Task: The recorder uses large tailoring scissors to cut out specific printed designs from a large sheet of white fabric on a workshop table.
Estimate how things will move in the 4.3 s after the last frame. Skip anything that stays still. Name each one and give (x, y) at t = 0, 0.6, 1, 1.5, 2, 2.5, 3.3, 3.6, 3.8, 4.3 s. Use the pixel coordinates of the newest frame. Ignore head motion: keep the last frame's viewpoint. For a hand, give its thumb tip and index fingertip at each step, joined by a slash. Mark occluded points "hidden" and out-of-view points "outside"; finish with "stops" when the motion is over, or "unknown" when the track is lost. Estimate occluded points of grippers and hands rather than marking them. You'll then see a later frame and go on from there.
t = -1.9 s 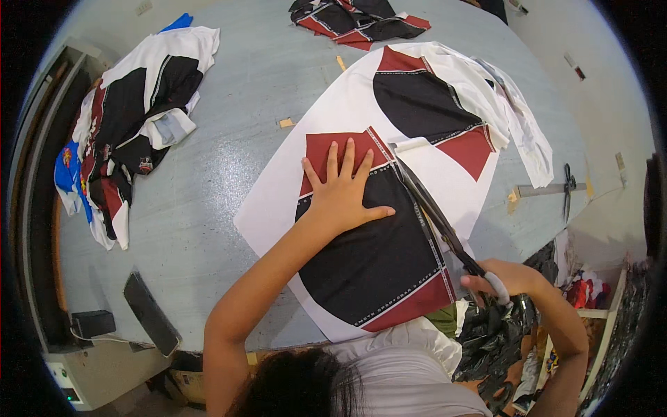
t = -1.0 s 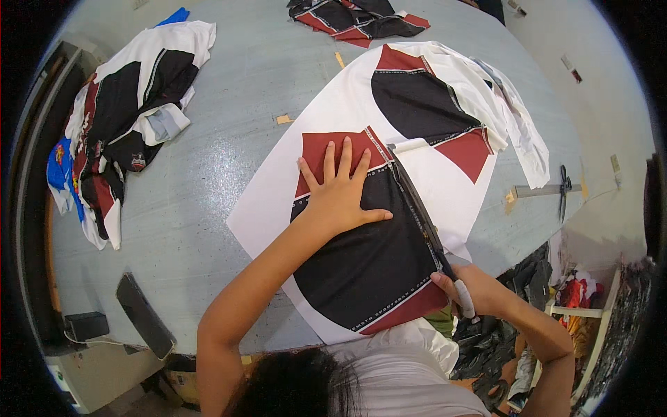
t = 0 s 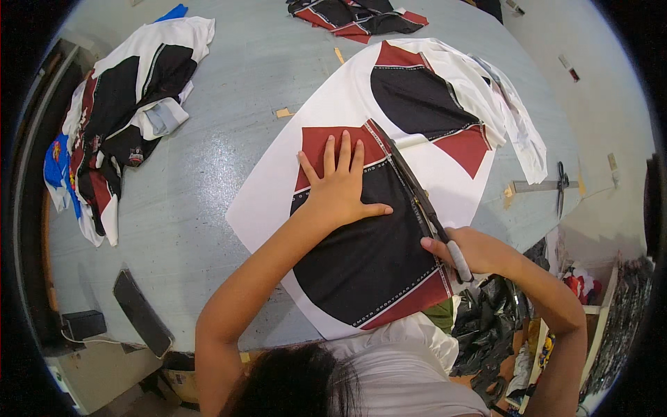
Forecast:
large black tailoring scissors: (423, 202) (417, 190) (407, 172) (392, 145) (448, 203) (411, 156) (409, 183) (384, 154) (399, 173) (404, 178)
black and red printed sleeve panel: (362, 244) (362, 244) (362, 244) (362, 244) (329, 252) (311, 258) (294, 261) (289, 262) (283, 264) (273, 262)
white printed fabric sheet: (440, 106) (440, 106) (440, 106) (443, 105) (486, 113) (493, 116) (493, 116) (493, 116) (493, 116) (486, 113)
right hand: (424, 239)/(451, 263) (418, 222)/(447, 248) (409, 197)/(440, 233) (391, 160)/(421, 190) (453, 227)/(460, 252) (406, 173)/(421, 199) (417, 203)/(426, 228) (383, 177)/(406, 198) (406, 184)/(423, 217) (409, 195)/(419, 221)

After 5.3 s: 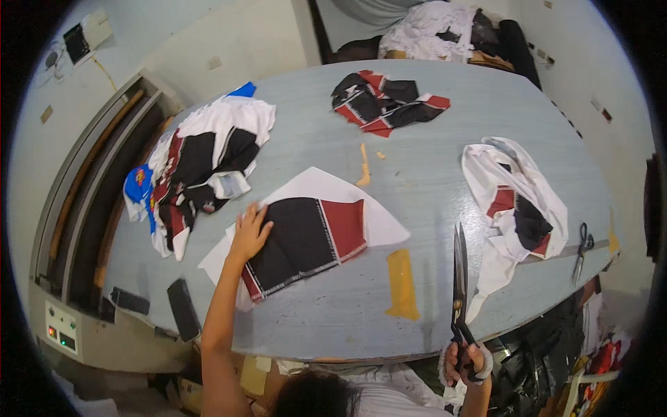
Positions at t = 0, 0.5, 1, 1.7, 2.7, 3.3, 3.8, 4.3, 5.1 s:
large black tailoring scissors: (459, 308) (446, 317) (457, 341) (461, 357) (454, 367) (454, 368) (444, 359) (437, 359) (437, 364)
black and red printed sleeve panel: (296, 240) (318, 239) (328, 238) (351, 252) (352, 255) (352, 255) (351, 259) (351, 258) hidden
left hand: (278, 226)/(272, 206) (434, 221)/(431, 202) (309, 245)/(297, 221) (427, 291)/(437, 275) (422, 307)/(438, 277) (422, 307)/(438, 277) (425, 316)/(432, 264) (420, 314)/(433, 264) unknown
right hand: (478, 344)/(454, 354) (456, 358)/(438, 365) (466, 382)/(451, 386) (460, 402)/(459, 406) (443, 407)/(455, 411) (445, 407)/(454, 413) (431, 393)/(443, 399) (416, 386)/(422, 396) (415, 396)/(423, 405)

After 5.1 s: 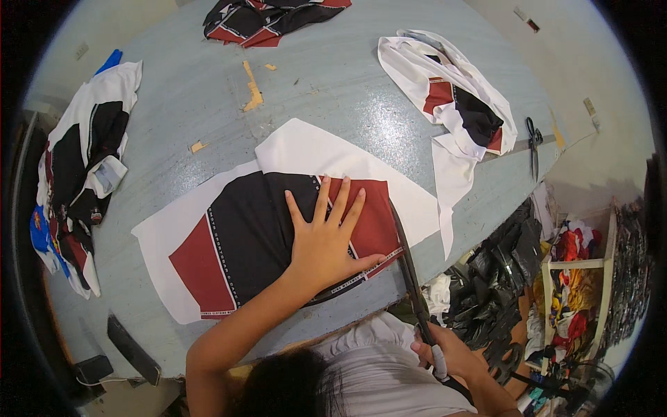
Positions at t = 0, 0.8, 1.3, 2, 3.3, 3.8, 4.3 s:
large black tailoring scissors: (417, 297) (413, 298) (411, 297) (409, 298) (414, 280) (413, 275) (410, 254)
right hand: (409, 344)/(420, 345) (402, 345)/(411, 346) (400, 345)/(412, 350) (400, 343)/(405, 349) (402, 323)/(416, 336) (407, 307)/(415, 327) (403, 292)/(414, 311)

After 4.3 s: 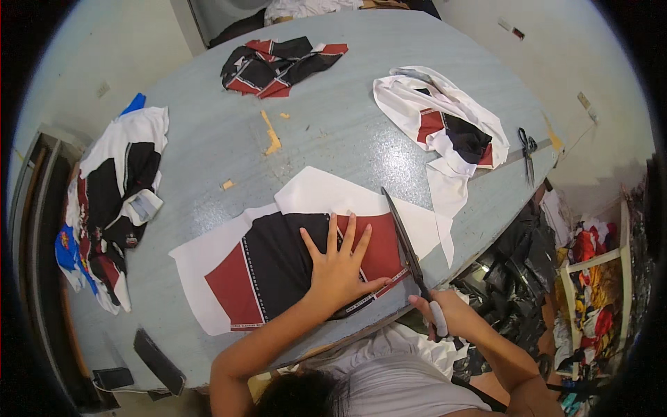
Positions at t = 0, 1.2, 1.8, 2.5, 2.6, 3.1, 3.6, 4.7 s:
large black tailoring scissors: (415, 266) (440, 320) (436, 317) (429, 315) (429, 314) (429, 316) (425, 315) (412, 304)
black and red printed sleeve panel: (295, 259) (296, 203) (294, 222) (295, 223) (295, 223) (295, 223) (295, 223) (293, 233)
small white fabric offcut: (420, 226) (448, 245) stops
left hand: (386, 286)/(365, 226) (393, 218)/(391, 184) (383, 285)/(371, 242) unknown
right hand: (410, 300)/(424, 319) (461, 364)/(458, 359) (459, 364)/(466, 360) (448, 367)/(460, 360) (448, 366)/(460, 360) (445, 367)/(460, 362) (435, 368)/(447, 363) (411, 355)/(426, 356)

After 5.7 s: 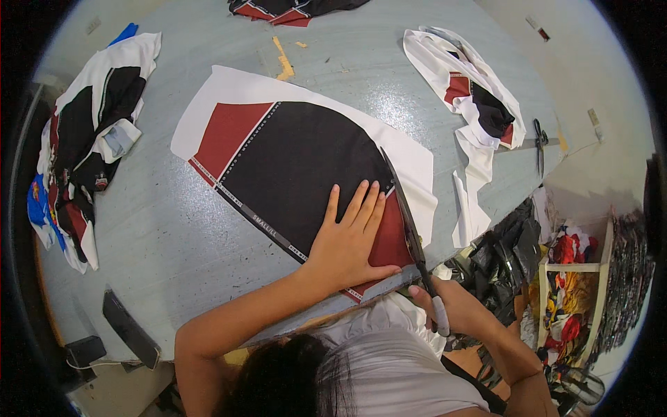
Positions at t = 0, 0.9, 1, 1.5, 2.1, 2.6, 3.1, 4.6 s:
large black tailoring scissors: (416, 246) (419, 226) (420, 226) (422, 204) (427, 194) (421, 178) (443, 211) (412, 220)
black and red printed sleeve panel: (302, 172) (302, 172) (302, 172) (302, 172) (302, 172) (302, 172) (286, 213) (277, 231)
right hand: (412, 288)/(424, 300) (422, 274)/(439, 281) (424, 275)/(441, 281) (429, 252)/(454, 262) (438, 236)/(459, 240) (437, 219)/(460, 219) (469, 251)/(480, 244) (427, 263)/(448, 262)

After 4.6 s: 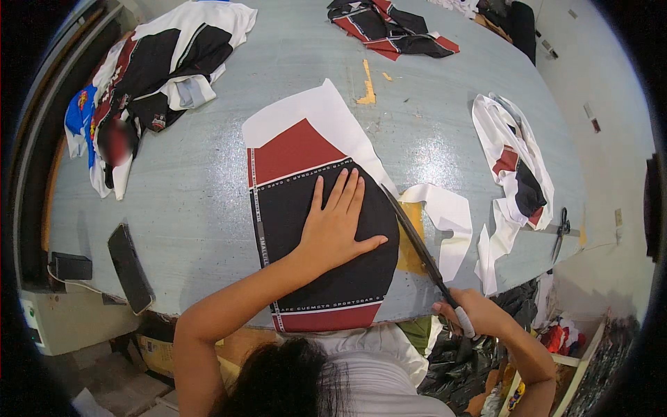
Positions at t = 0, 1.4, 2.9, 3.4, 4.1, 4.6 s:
large black tailoring scissors: (431, 266) (432, 251) (425, 230) (414, 216) (396, 198) (393, 195)
right hand: (434, 307)/(450, 312) (439, 290)/(459, 291) (436, 273)/(461, 268) (425, 261)/(451, 256) (410, 240)/(435, 241) (404, 233)/(430, 243)

